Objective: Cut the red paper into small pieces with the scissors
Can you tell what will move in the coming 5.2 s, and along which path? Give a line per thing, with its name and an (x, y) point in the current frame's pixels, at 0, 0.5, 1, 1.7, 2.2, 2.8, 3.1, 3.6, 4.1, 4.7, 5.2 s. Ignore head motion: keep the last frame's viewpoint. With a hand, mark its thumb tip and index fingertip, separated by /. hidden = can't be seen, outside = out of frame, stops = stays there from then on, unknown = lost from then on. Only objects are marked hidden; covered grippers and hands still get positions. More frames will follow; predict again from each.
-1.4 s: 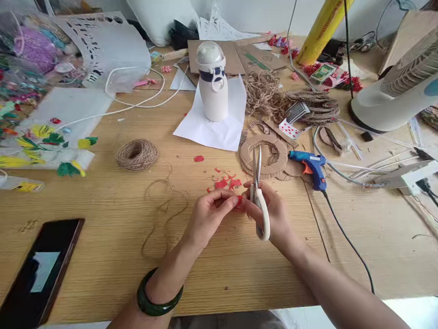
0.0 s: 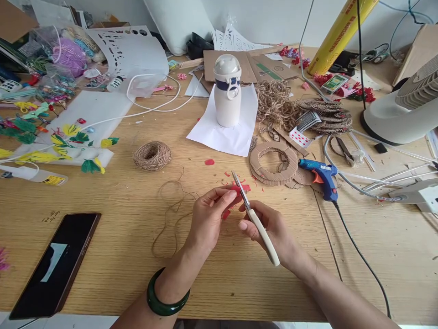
white-handled scissors: (253, 216) (253, 215) (254, 215) (253, 216) (252, 216) (251, 217) (251, 217) (268, 201) (271, 200) (256, 215) (254, 216)
small red paper piece: (237, 195) (237, 194) (236, 194) (234, 191) (232, 190) (230, 189) (229, 188) (237, 196) (248, 206) (237, 193) (238, 193)
left hand: (237, 191)/(236, 193) (236, 191)/(234, 194) (236, 189)/(235, 191) (233, 188)/(232, 189) (229, 186)/(230, 188) (229, 186)/(229, 187) (228, 185)/(228, 187) (238, 193)/(237, 195) (248, 201)/(252, 203) (237, 192)/(236, 192) (238, 192)/(236, 193)
right hand: (233, 226)/(240, 217) (234, 224)/(242, 219) (235, 224)/(243, 220) (234, 224)/(243, 221) (232, 227)/(243, 223) (232, 228)/(243, 224) (232, 228)/(242, 224) (248, 205)/(252, 197) (249, 203)/(256, 195) (239, 221)/(242, 214) (237, 221)/(240, 217)

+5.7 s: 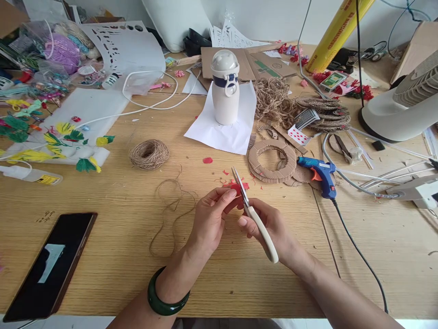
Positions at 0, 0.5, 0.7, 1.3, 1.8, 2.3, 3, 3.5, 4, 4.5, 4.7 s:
white-handled scissors: (253, 213) (252, 213) (252, 213) (253, 212) (268, 199) (262, 204) (252, 214) (252, 214) (252, 213) (254, 213) (263, 204)
small red paper piece: (237, 191) (237, 191) (236, 191) (234, 190) (247, 203) (239, 195) (236, 191) stops
left hand: (236, 190)/(235, 194) (235, 190)/(235, 193) (236, 190)/(234, 193) (235, 189)/(234, 189) (249, 205)/(249, 208) (241, 194)/(241, 195) (235, 189)/(234, 191) (235, 189)/(234, 192) (235, 190)/(234, 192) (234, 188)/(233, 189) (237, 191)/(237, 191)
right hand: (234, 218)/(237, 213) (235, 218)/(237, 214) (234, 218)/(237, 213) (233, 219)/(239, 213) (248, 202)/(253, 193) (242, 205)/(247, 204) (234, 220)/(238, 215) (233, 220)/(239, 215) (233, 220)/(240, 215) (232, 222)/(241, 213) (241, 209)/(246, 200)

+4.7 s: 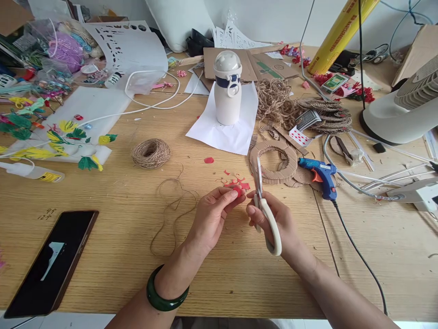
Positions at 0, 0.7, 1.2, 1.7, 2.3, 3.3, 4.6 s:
white-handled scissors: (264, 205) (271, 198) (256, 212) (254, 213) (254, 213) (252, 214) (266, 201)
small red paper piece: (237, 191) (248, 202) (234, 189) (236, 189) (237, 189) (234, 191) (237, 198)
left hand: (238, 191)/(239, 191) (246, 196)/(252, 197) (235, 189)/(234, 190) (237, 189)/(236, 190) (237, 190)/(236, 191) (233, 188)/(235, 190) (239, 192)/(240, 195)
right hand: (242, 209)/(247, 200) (252, 200)/(258, 191) (237, 220)/(242, 210) (236, 218)/(240, 213) (235, 219)/(239, 212) (233, 222)/(244, 219) (245, 204)/(250, 196)

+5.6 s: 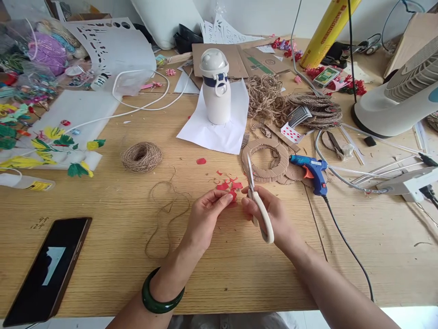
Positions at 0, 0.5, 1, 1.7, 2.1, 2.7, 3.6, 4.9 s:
white-handled scissors: (257, 198) (245, 213) stops
small red paper piece: (232, 196) (225, 191) stops
left hand: (233, 195)/(232, 196) (225, 189)/(224, 192) (225, 190)/(224, 193) (225, 188)/(225, 190) stops
right hand: (237, 201)/(243, 196) (224, 223)/(233, 214) (224, 224)/(233, 215) (225, 223)/(236, 219) (224, 225)/(236, 219) (225, 221)/(235, 217) stops

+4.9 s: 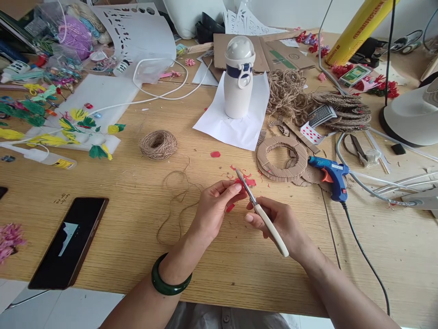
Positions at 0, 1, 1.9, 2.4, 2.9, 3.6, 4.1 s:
white-handled scissors: (260, 210) (276, 196) (274, 200) (261, 212) stops
small red paper piece: (242, 186) (252, 199) (247, 190) (241, 186) stops
left hand: (243, 184)/(243, 186) (249, 189)/(256, 195) (249, 191)/(247, 191) (242, 184)/(241, 186) stops
right hand: (242, 215)/(250, 216) (257, 198)/(262, 190) (253, 201)/(257, 196) (241, 222)/(248, 212) (241, 219)/(249, 214) stops

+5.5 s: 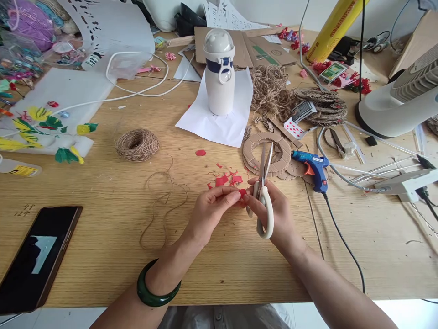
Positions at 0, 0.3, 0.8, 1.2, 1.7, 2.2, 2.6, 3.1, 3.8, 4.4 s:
white-handled scissors: (264, 190) (255, 197) (249, 207) (249, 207) (249, 207) (249, 207) (248, 208) (250, 206) (260, 191) (260, 192)
small red paper piece: (242, 196) (232, 189) (226, 186) (228, 187) (227, 187) (225, 186) (224, 185) (222, 184) (240, 195) (229, 191)
left hand: (239, 192)/(244, 192) (233, 188)/(233, 189) (228, 184)/(227, 186) (229, 184)/(229, 186) (227, 184)/(228, 187) (226, 183)/(227, 185) (224, 181)/(225, 183) (223, 180)/(224, 183) (233, 186)/(240, 189) (228, 191)/(228, 192)
right hand: (243, 193)/(249, 185) (235, 200)/(240, 194) (229, 219)/(239, 211) (230, 220)/(239, 212) (229, 220)/(240, 212) (229, 221)/(239, 211) (229, 221)/(239, 213) (230, 217)/(239, 209) (240, 196)/(246, 186) (241, 199)/(246, 187)

